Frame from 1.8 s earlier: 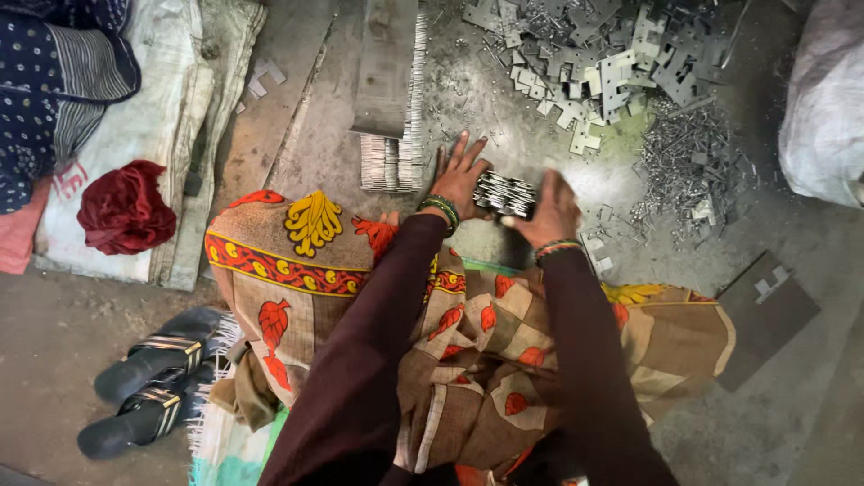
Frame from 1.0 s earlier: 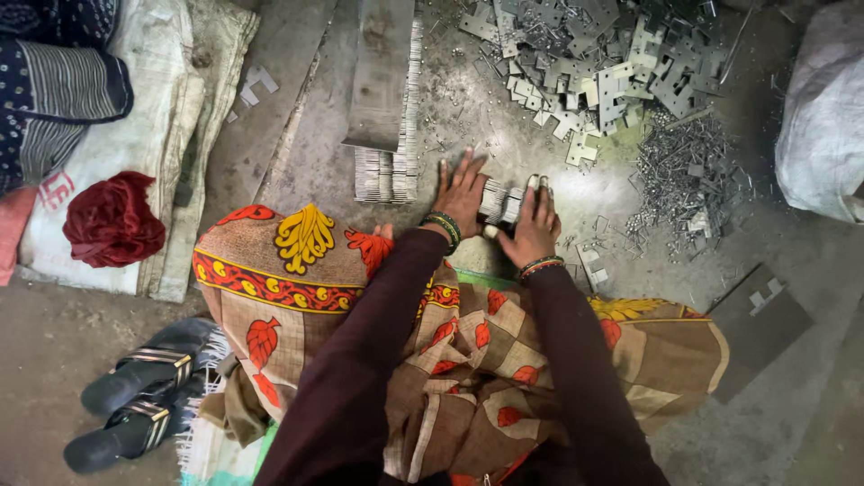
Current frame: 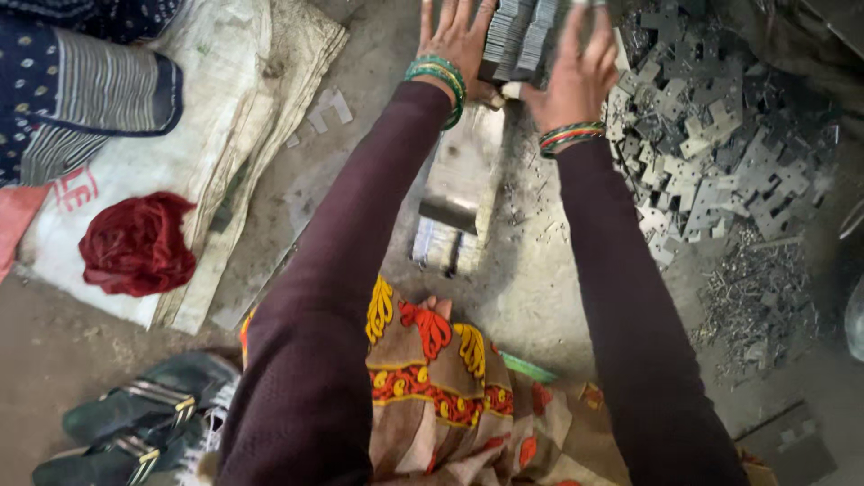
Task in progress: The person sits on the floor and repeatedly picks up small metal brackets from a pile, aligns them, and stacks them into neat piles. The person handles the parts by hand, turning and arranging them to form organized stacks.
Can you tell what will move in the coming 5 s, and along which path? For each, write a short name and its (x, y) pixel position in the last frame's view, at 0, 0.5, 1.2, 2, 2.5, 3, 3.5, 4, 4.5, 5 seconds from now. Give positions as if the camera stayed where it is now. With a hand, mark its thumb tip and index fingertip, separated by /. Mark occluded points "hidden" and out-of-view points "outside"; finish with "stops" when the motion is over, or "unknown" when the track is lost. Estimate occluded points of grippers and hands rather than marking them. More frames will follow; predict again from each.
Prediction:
aligned stack of metal brackets: (521, 34) (523, 57) stops
loose bunch of metal brackets: hidden hidden hidden hidden hidden hidden hidden (533, 222) (529, 223) (551, 245)
left hand: (497, 100)/outside (514, 88)/outside (588, 307)/(614, 282) (572, 462)/(607, 454) (551, 483)/(580, 470) (561, 256)/(559, 250) (549, 225)/(566, 229) (545, 213)/(562, 213) (540, 211)/(553, 215) (555, 216)/(574, 230)
right hand: (519, 91)/(582, 7) (566, 94)/(627, 38) (814, 141)/outside (671, 178)/(725, 160) (651, 238)/(668, 215) (673, 258)/(682, 242) (638, 248)/(650, 229) (657, 212)/(664, 187) (643, 231)/(666, 212) (639, 228)/(669, 199)

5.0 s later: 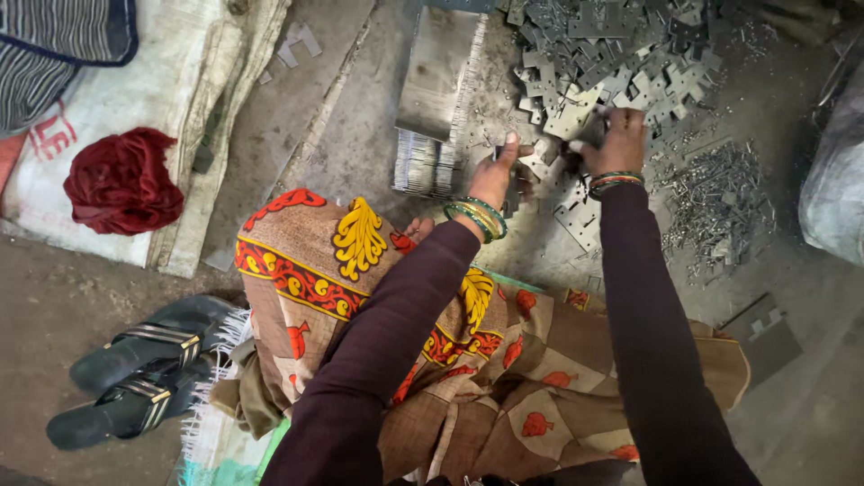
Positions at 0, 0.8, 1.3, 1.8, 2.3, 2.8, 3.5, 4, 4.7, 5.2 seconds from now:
loose bunch of metal brackets: (510, 169) (508, 183) (507, 183) (493, 163) (497, 166) (513, 180) (507, 180) (507, 176) (508, 182) (532, 199)
left hand: (509, 137)/(530, 154) (499, 131)/(544, 166) (515, 137)/(531, 155) (504, 138)/(513, 152) (507, 140)/(510, 155) (495, 126)/(538, 158) (501, 136)/(528, 162) (512, 142)/(527, 164) (516, 150)/(525, 171) (534, 165)/(550, 184)
right hand: (588, 148)/(610, 114) (560, 155)/(562, 123) (588, 194)/(595, 178) (581, 227)/(589, 214) (588, 210)/(591, 206) (577, 230)/(553, 204) (562, 192)/(576, 170) (561, 207)/(584, 188) (575, 227)/(563, 199) (593, 217)/(606, 193)

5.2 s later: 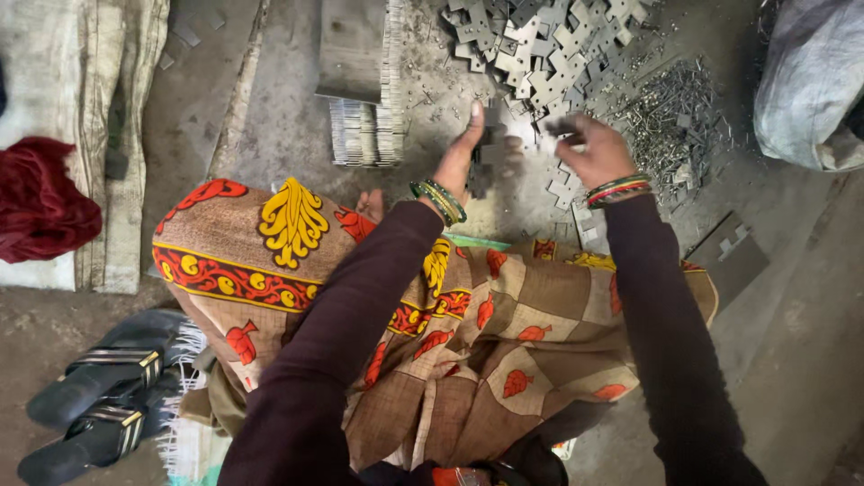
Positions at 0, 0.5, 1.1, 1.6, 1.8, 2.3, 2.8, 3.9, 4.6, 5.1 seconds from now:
loose bunch of metal brackets: (486, 151) (484, 148) (482, 145) (472, 130) (463, 128) (475, 123) (478, 122) (486, 116) (484, 132) (485, 132)
left hand: (480, 114)/(503, 132) (495, 121)/(502, 141) (491, 114)/(497, 129) (464, 95)/(488, 105) (454, 92)/(485, 111) (480, 97)/(494, 99) (476, 97)/(489, 104) (450, 90)/(498, 90) (475, 103)/(495, 115) (500, 117)/(507, 114)
right hand: (554, 160)/(565, 133) (583, 155)/(591, 146) (565, 142)/(569, 134) (555, 89)/(581, 68) (544, 109)/(556, 86) (586, 56)/(613, 32) (590, 46)/(612, 14) (612, 115)/(614, 92) (574, 129)/(596, 93) (604, 126)/(624, 114)

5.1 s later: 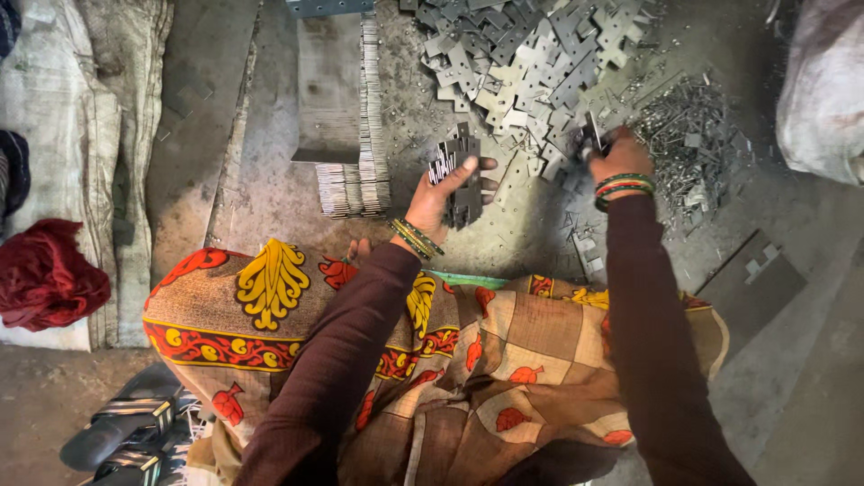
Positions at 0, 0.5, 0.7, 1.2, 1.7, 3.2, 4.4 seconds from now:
loose bunch of metal brackets: (459, 175) (465, 175) (463, 177) (474, 193) (463, 174) (453, 168) (454, 163)
left hand: (471, 162)/(482, 155) (460, 158)/(482, 149) (471, 160)/(488, 154) (480, 175)/(492, 174) (468, 156)/(489, 152) (422, 143)/(469, 137) (429, 140)/(471, 136)
right hand: (601, 146)/(622, 131) (590, 161)/(606, 134) (603, 145)/(610, 135) (552, 173)/(570, 155) (567, 169)/(596, 139) (569, 165)/(576, 136) (533, 120)/(553, 93)

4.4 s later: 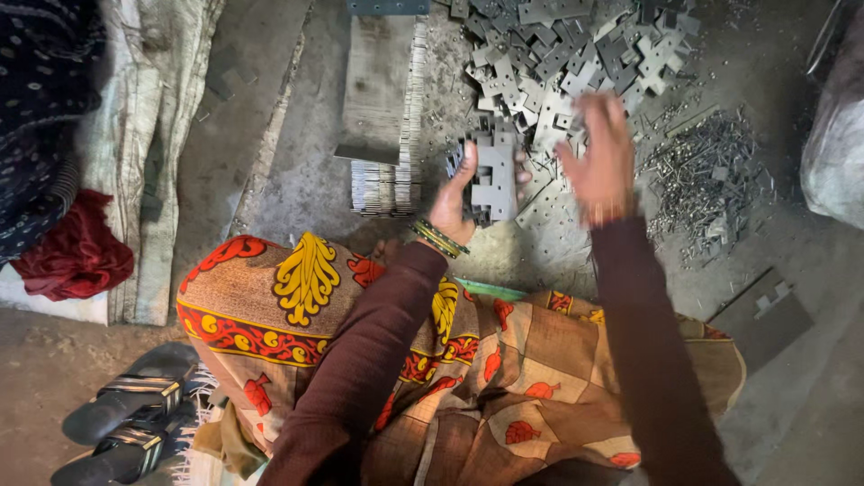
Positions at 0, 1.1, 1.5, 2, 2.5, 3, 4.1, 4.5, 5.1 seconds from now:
loose bunch of metal brackets: (489, 173) (492, 177) (492, 171) (495, 169) (502, 179) (510, 192) (501, 176) (513, 172) (513, 178)
left hand: (468, 148)/(506, 148) (492, 167)/(524, 164) (483, 157)/(511, 149) (447, 141)/(517, 141) (501, 170)/(516, 161) (498, 169)/(534, 173) (458, 161)/(511, 154) (506, 172)/(485, 161) (502, 177)/(507, 163)
right hand: (566, 138)/(589, 113) (568, 151)/(558, 137) (569, 146)/(583, 100) (589, 170)/(592, 138) (626, 118)/(632, 99) (580, 174)/(600, 168) (567, 208)/(581, 177) (591, 137)/(568, 126) (568, 191)/(595, 172)

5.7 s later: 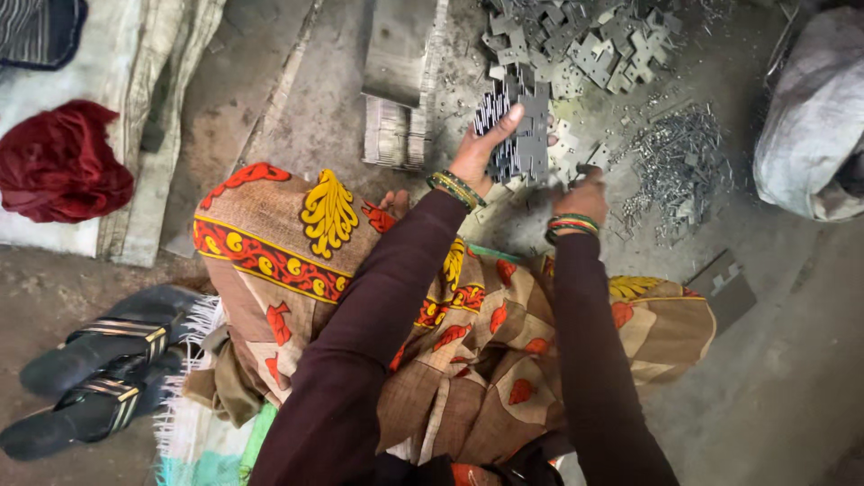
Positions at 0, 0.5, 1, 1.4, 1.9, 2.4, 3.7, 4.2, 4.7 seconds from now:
loose bunch of metal brackets: (517, 131) (519, 124) (520, 124) (531, 139) (527, 130) (526, 130) (523, 112) (495, 112) (496, 120)
left hand: (516, 112)/(533, 105) (519, 115)/(518, 103) (508, 103)/(537, 104) (515, 113)/(539, 117) (513, 105)/(537, 105) (491, 96)/(532, 104) (473, 89)/(515, 85) (433, 101)/(479, 82) (442, 105)/(485, 89)
right hand: (549, 188)/(584, 173) (596, 159)/(592, 152) (589, 143)/(595, 146) (578, 142)/(595, 141) (618, 128)/(615, 126) (557, 157)/(573, 165) (553, 164)/(563, 166) (527, 189)/(534, 187) (476, 186)/(483, 180)

